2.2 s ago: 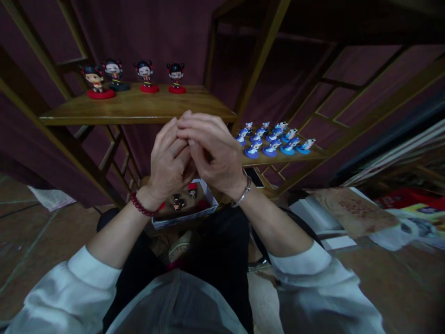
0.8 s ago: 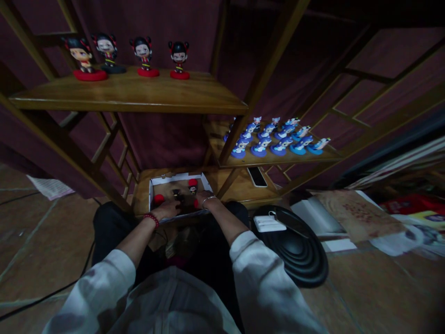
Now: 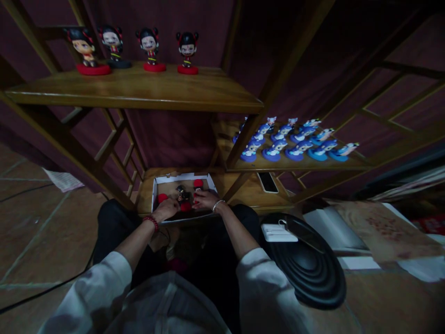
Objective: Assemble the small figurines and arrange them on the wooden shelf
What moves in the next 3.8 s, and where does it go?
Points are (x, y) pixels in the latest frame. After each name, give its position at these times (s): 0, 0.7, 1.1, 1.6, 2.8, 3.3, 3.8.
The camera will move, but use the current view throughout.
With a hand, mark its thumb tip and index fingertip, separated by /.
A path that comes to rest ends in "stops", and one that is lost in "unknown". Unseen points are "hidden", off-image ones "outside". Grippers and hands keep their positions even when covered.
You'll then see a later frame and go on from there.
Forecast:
round red figurine base: (198, 184) (198, 187) (203, 183) (204, 182) (197, 186) (193, 189) (182, 192)
left hand: (178, 209)/(180, 210) (174, 198)/(174, 201) (190, 194)/(193, 191) (196, 197)/(200, 190) (194, 191)/(197, 187) (192, 187)/(191, 185) (180, 188)/(179, 188)
right hand: (192, 199)/(193, 197) (198, 188)/(196, 183) (205, 184)/(203, 179) (207, 182)/(206, 176) (199, 181)/(197, 183) (192, 184)/(190, 190) (196, 195)/(193, 191)

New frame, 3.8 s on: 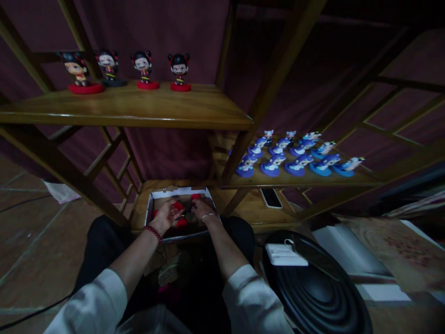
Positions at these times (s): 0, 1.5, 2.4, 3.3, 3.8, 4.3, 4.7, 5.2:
small black-haired figurine in dark outfit: (193, 208) (192, 196) (193, 196) (187, 208) (194, 197) (192, 201) stops
round red figurine base: (177, 207) (181, 205) (180, 205) (167, 210) (179, 209) (181, 207) stops
left hand: (176, 203)/(174, 202) (179, 202)/(179, 199) (178, 206)/(178, 203) (164, 210)/(165, 206) (177, 208)/(177, 205) (178, 207)/(179, 203) (181, 208)/(181, 202) (182, 208)/(181, 202)
right hand: (193, 209)/(190, 206) (190, 195)/(194, 192) (191, 195)/(193, 191) (186, 203)/(188, 201) (190, 196)/(193, 194) (187, 203)/(190, 198) stops

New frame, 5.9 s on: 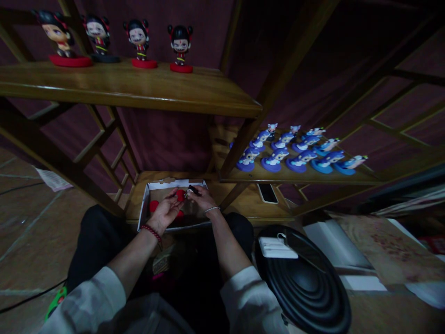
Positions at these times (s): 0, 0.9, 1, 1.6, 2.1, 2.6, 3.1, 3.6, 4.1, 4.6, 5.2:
left hand: (179, 198)/(178, 188) (179, 196)/(179, 185) (179, 196)/(179, 185) (179, 196)/(178, 190) (178, 196)/(178, 189) (179, 196)/(178, 187) (179, 196)/(178, 186) (180, 197)/(180, 190) (181, 199)/(181, 194) stops

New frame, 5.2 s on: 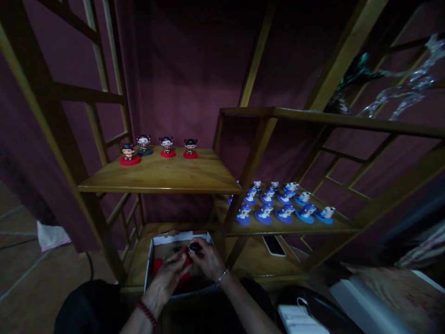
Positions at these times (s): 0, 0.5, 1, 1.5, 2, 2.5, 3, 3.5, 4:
small black-haired figurine in dark outfit: (194, 248) (189, 258) (188, 261) (188, 256) (185, 241) (183, 237) (182, 239) (175, 236) (165, 207)
round red figurine base: (187, 255) (183, 269) (184, 272) (183, 267) (182, 256) (182, 251) (182, 254) (176, 254) (166, 229)
left hand: (185, 256)/(185, 251) (180, 264)/(182, 262) (181, 264)/(181, 260) (181, 264)/(180, 262) (179, 252)/(178, 250) (177, 248)/(176, 245) (176, 253)/(178, 245) (166, 250)/(168, 240) (153, 234)/(159, 213)
right hand: (192, 253)/(189, 247) (186, 265)/(183, 260) (186, 266)/(182, 260) (186, 263)/(182, 256) (186, 258)/(187, 230) (181, 261)/(181, 237) (180, 263)/(183, 236) (172, 270)/(174, 237) (160, 243)/(163, 208)

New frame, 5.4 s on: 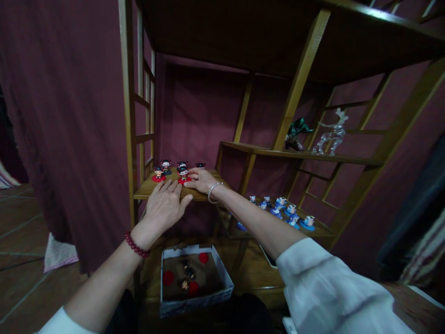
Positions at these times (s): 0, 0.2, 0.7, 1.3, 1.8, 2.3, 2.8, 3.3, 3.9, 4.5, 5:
left hand: (191, 197)/(185, 184) (191, 196)/(185, 184) (191, 190)/(184, 183) (187, 185)/(182, 182) (187, 186)/(180, 183) (187, 187)/(181, 183) (187, 187)/(181, 184) (187, 188)/(184, 183) (191, 206)/(195, 199) (194, 234)/(198, 224) (184, 268)/(186, 267)
right hand: (183, 186)/(185, 175) (182, 186)/(185, 176) (181, 183)/(185, 177) (180, 183)/(182, 180) (182, 182)/(182, 181) (182, 183)/(183, 181) (183, 183)/(183, 180) (184, 183)/(183, 181) (192, 187)/(189, 186) (195, 231)/(189, 229) (192, 259)/(187, 258)

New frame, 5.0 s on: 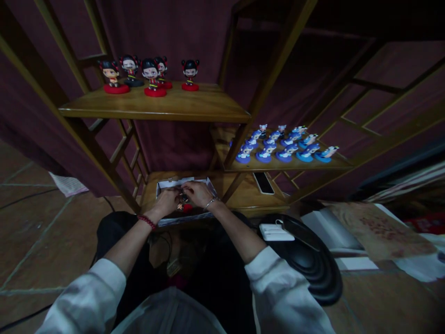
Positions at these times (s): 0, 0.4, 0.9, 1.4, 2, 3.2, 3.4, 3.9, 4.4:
small black-haired figurine with red buns: (183, 196) (183, 196) (183, 196) (183, 196) (193, 195) (194, 189) stops
round red figurine base: (187, 208) (187, 208) (187, 208) (187, 208) (187, 208) (186, 202) (185, 198) (185, 196) (184, 191)
left hand: (178, 197)/(181, 196) (180, 206)/(181, 206) (181, 208)/(183, 205) (179, 207)/(181, 204) (186, 208)/(187, 206) (183, 201)/(186, 200) (183, 198)/(187, 196) (184, 197)/(183, 193) (183, 193)/(183, 190)
right hand: (185, 190)/(180, 189) (187, 199)/(181, 195) (183, 200)/(181, 196) (189, 195)/(187, 190) (194, 195)/(193, 193) (193, 190)/(190, 186) stops

